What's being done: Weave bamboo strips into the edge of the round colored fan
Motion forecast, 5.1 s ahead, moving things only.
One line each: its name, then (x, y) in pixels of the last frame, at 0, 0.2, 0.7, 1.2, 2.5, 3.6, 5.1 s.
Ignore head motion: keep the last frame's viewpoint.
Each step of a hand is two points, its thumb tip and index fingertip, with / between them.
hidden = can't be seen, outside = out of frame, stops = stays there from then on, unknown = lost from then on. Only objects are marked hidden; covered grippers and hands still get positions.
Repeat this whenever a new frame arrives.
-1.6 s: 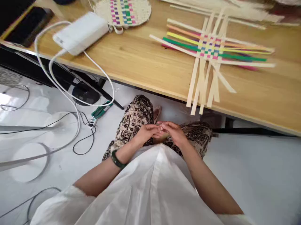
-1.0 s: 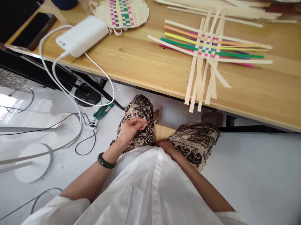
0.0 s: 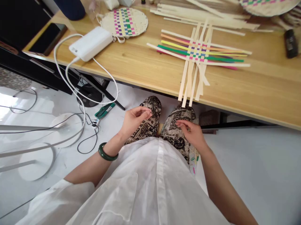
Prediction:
unfinished colored bamboo strip lattice: (198, 52) (198, 52) (198, 52) (198, 52) (198, 52) (198, 52) (202, 48)
thin yellowish thread: hidden hidden (218, 35) (209, 22) hidden hidden hidden
left hand: (151, 113)/(150, 113) (160, 106)/(158, 107) (214, 30)/(206, 40) (215, 21)/(207, 33) (244, 52)/(242, 57) (189, 59)/(190, 41) (202, 52)/(204, 49)
right hand: (179, 125)/(175, 122) (185, 128)/(179, 125) (244, 30)/(231, 36) (209, 19)/(205, 28) (225, 19)/(224, 23) (227, 17)/(223, 26) (237, 21)/(234, 25)

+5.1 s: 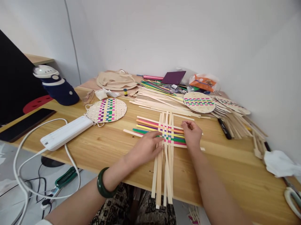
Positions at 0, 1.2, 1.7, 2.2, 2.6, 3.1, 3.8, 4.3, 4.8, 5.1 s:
unfinished colored bamboo strip lattice: (166, 134) (167, 136) (167, 136) (165, 135) (156, 110) (189, 95) (193, 107) stops
round colored woven fan: (107, 110) (107, 110) (107, 110) (107, 110) (107, 110) (107, 110) (108, 110) (110, 109) (130, 104) (162, 145)
cream edging ribbon: (94, 121) (94, 121) (94, 121) (94, 121) (94, 121) (94, 121) (94, 121) (94, 121) (102, 120) (103, 118)
left hand: (163, 146)/(166, 140) (148, 156)/(151, 156) (165, 151)/(165, 153) (163, 147)/(164, 155) (155, 121)/(157, 124) (187, 102)/(190, 105) (97, 106)/(92, 100) (95, 99)/(93, 98) (114, 96)/(116, 93) (149, 117)/(150, 119)
right hand: (183, 122)/(183, 123) (182, 125)/(180, 125) (183, 124)/(181, 122) (193, 122)/(190, 120) (195, 126)/(193, 122) (217, 122)/(215, 118) (189, 124)/(187, 119) (187, 124)/(184, 121) (181, 125)/(180, 122) (194, 122)/(192, 119)

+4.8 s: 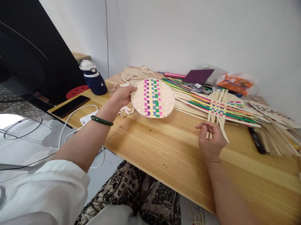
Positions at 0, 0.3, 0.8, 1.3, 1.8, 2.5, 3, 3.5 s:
round colored woven fan: (153, 98) (178, 143) (183, 162) stops
left hand: (138, 90)/(140, 87) (168, 113)/(169, 115) (151, 126)/(152, 126) (146, 139)/(149, 131) (106, 164)/(113, 156) (153, 142)/(157, 138) (169, 135)/(169, 134) (173, 135)/(173, 131)
right hand: (203, 126)/(202, 123) (219, 125)/(217, 121) (207, 126)/(204, 123) (207, 126)/(204, 123) (204, 126)/(200, 123) (195, 128)/(193, 127) (194, 128)/(192, 127) (197, 127)/(193, 125)

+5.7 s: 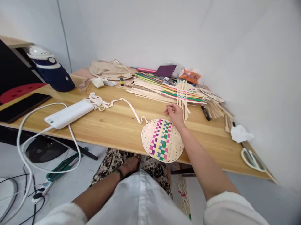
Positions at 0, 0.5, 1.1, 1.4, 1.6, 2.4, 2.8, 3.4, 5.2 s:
left hand: (144, 165)/(144, 161) (143, 164)/(149, 162) (148, 129)/(149, 126) (148, 130)/(150, 128) (148, 130)/(151, 128) (148, 127)/(150, 128) (146, 127)/(149, 126) (156, 134)/(158, 131) unknown
right hand: (168, 107)/(166, 107) (169, 112)/(168, 113) (169, 111)/(168, 112) (180, 110)/(180, 111) (179, 110)/(179, 111) (177, 110)/(175, 111) (168, 114)/(168, 114) (156, 130)/(155, 132) unknown

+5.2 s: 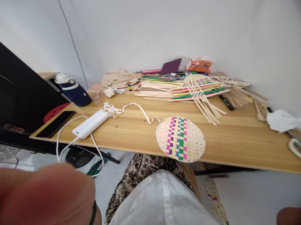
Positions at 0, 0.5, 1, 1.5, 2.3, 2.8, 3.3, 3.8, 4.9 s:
thin yellowish thread: hidden hidden hidden (161, 112) (165, 110) (175, 108) (161, 107) (156, 98) (167, 113)

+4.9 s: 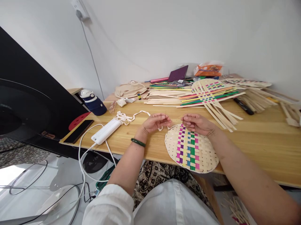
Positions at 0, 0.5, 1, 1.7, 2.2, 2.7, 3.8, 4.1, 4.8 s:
thin yellowish thread: (176, 120) (177, 121) (173, 117) (172, 107) (174, 106) (172, 106) hidden hidden hidden
left hand: (167, 117)/(167, 118) (173, 125)/(173, 126) (165, 114)/(166, 114) (149, 107)/(149, 105) (147, 106)/(148, 105) (146, 107)/(147, 105) (160, 113)/(161, 112) (157, 110)/(159, 109) (159, 110)/(161, 110)
right hand: (184, 119)/(183, 121) (182, 121)/(181, 123) (184, 120)/(179, 120) (192, 110)/(191, 108) (198, 107)/(199, 105) (199, 107)/(198, 107) (199, 111)/(195, 111) (192, 115)/(190, 113) (190, 108)/(189, 109)

